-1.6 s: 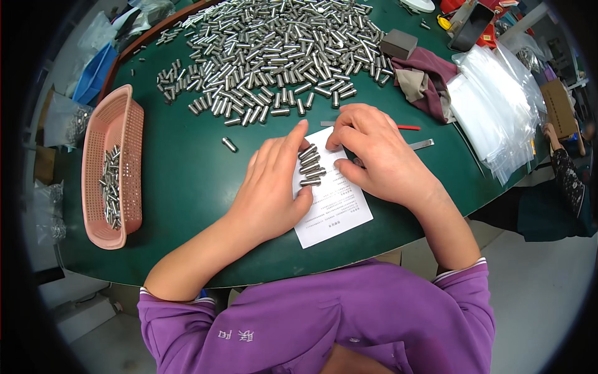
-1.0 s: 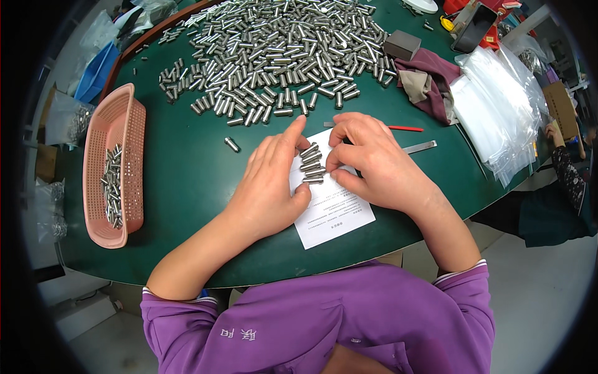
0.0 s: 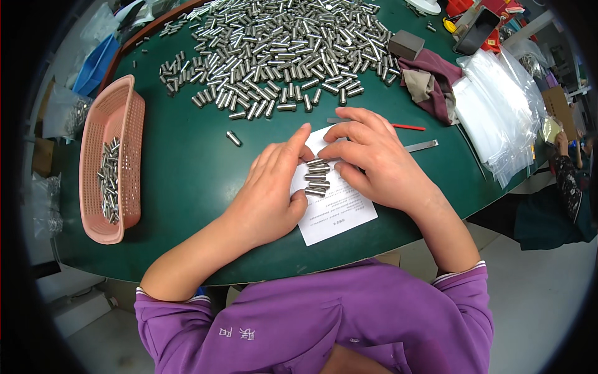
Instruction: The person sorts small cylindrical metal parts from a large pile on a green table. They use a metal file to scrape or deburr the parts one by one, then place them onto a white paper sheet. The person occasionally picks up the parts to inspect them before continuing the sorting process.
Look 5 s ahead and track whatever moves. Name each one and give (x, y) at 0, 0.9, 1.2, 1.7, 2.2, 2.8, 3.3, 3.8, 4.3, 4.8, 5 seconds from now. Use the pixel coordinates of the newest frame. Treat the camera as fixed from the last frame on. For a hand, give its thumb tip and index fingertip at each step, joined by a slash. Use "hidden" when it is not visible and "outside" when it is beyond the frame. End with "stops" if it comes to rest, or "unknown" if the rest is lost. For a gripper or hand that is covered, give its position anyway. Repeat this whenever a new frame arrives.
first bunch of metal cylinders: (318, 178) (315, 195) (311, 201) (322, 195) (316, 197) (315, 207) (327, 208) (329, 206) (324, 205) stops
left hand: (294, 192)/(307, 125) (292, 209)/(307, 144) (300, 228)/(294, 158) (306, 213)/(314, 152) (297, 214)/(305, 157) (312, 215)/(311, 198) (316, 215)/(327, 173) (317, 218)/(326, 169) (290, 216)/(301, 194) (313, 214)/(317, 192) (310, 209)/(314, 198)
right hand: (344, 163)/(330, 156) (344, 189)/(334, 183) (342, 199)/(325, 184) (347, 205)/(342, 180) (343, 205)/(340, 184) (332, 214)/(334, 197) (336, 215)/(338, 201) (338, 213)/(337, 198) (345, 221)/(338, 195) (332, 219)/(329, 202) (333, 218)/(333, 204)

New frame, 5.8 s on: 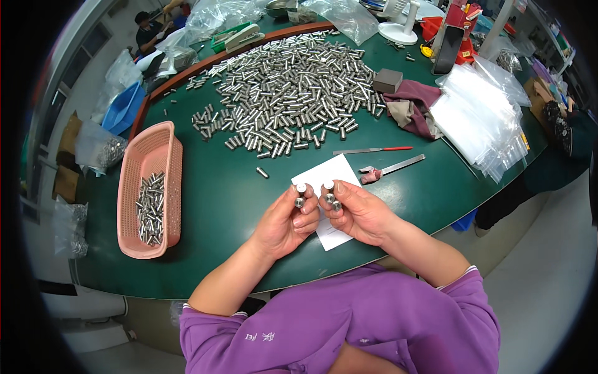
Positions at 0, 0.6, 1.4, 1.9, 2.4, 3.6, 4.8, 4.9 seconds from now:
first bunch of metal cylinders: (316, 196) (320, 198) (321, 199) (185, 195) (158, 200) hidden hidden hidden
second bunch of metal cylinders: hidden hidden hidden hidden hidden (299, 107) (333, 201) (332, 202)
left hand: (291, 183)/(304, 197) (298, 199)/(308, 189) (303, 190)/(322, 191) (192, 166)/(193, 168) (163, 165)/(158, 154) (296, 112)/(294, 104) (318, 214)/(323, 195) (319, 217)/(324, 199)
right hand: (339, 181)/(322, 193) (339, 187)/(324, 183) (331, 193)/(322, 188) (356, 184)/(355, 172) (362, 134)/(358, 119) (304, 114)/(299, 101) (353, 207)/(345, 194) (353, 207)/(345, 194)

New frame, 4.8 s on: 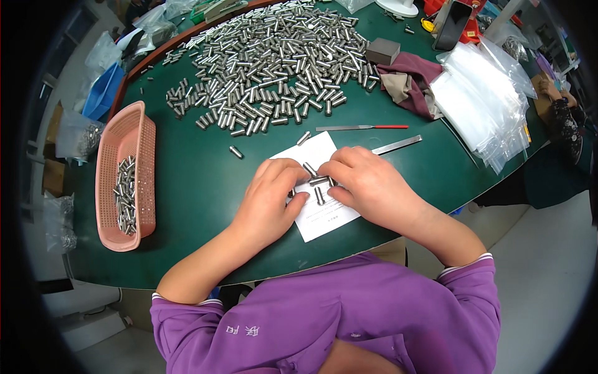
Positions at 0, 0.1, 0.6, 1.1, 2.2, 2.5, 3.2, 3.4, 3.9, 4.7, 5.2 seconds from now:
second bunch of metal cylinders: (316, 183) (314, 184) (315, 187) (309, 184) (304, 190) (307, 191) (324, 184) (324, 179) (322, 179) (313, 186) (311, 191)
left hand: (300, 197)/(305, 176) (300, 200)/(306, 181) (301, 207)/(314, 176) (299, 192)/(309, 166) (303, 202)/(305, 178) (306, 199)/(307, 179) (297, 202)/(325, 187) (307, 209)/(331, 189) (314, 210)/(330, 178) (299, 208)/(299, 153) (297, 207)/(299, 152)
right hand: (339, 191)/(329, 175) (338, 190)/(329, 176) (339, 206)/(335, 194) (329, 192)/(324, 183) (322, 197)/(315, 185) (326, 196)/(317, 183) (368, 134)/(363, 123) (363, 134)/(358, 121) (359, 135)/(351, 120) (351, 132)/(346, 122) (326, 195)/(312, 177)

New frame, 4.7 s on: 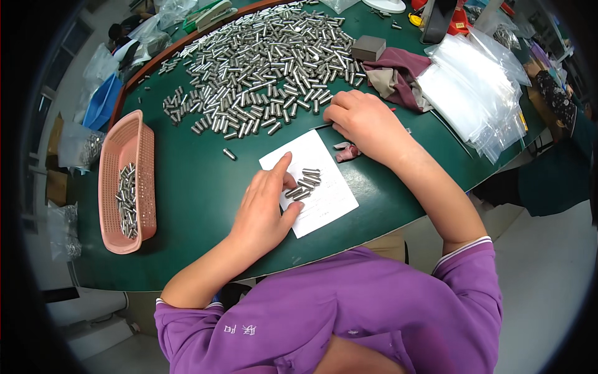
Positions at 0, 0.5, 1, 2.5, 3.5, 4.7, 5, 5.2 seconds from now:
flat metal tool with pink wrapped end: (357, 150) (357, 150) (357, 150) (305, 104) (323, 156) hidden hidden hidden
left hand: (293, 207)/(289, 153) (291, 206)/(288, 152) (297, 207)/(298, 169) (289, 181)/(292, 170) (293, 177)/(292, 168) (292, 180)/(296, 166) stops
right hand: (339, 129)/(334, 121) (317, 192)/(303, 176) (386, 117)/(384, 103) (308, 115)/(309, 86) (302, 122)/(313, 149) (328, 88)/(337, 149) (326, 93)/(333, 155) (324, 96)/(329, 158)

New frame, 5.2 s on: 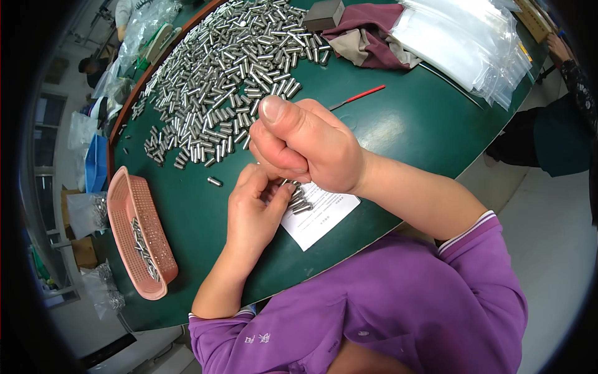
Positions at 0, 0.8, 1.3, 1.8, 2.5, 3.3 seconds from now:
second bunch of metal cylinders: (298, 198) (294, 193) (294, 191) (298, 197) (295, 186) (303, 198)
flat metal tool with pink wrapped end: hidden hidden (316, 185) hidden hidden (335, 99)
left hand: (286, 187)/(284, 173) (289, 190)/(284, 171) (290, 200)/(283, 182) (297, 207)/(288, 202) (298, 207)/(290, 188) (317, 222)/(275, 164)
right hand: (257, 106)/(297, 170) (281, 90)/(313, 171) (282, 83)/(316, 159) (268, 102)/(311, 179) (269, 110)/(308, 174) (327, 189)/(305, 177)

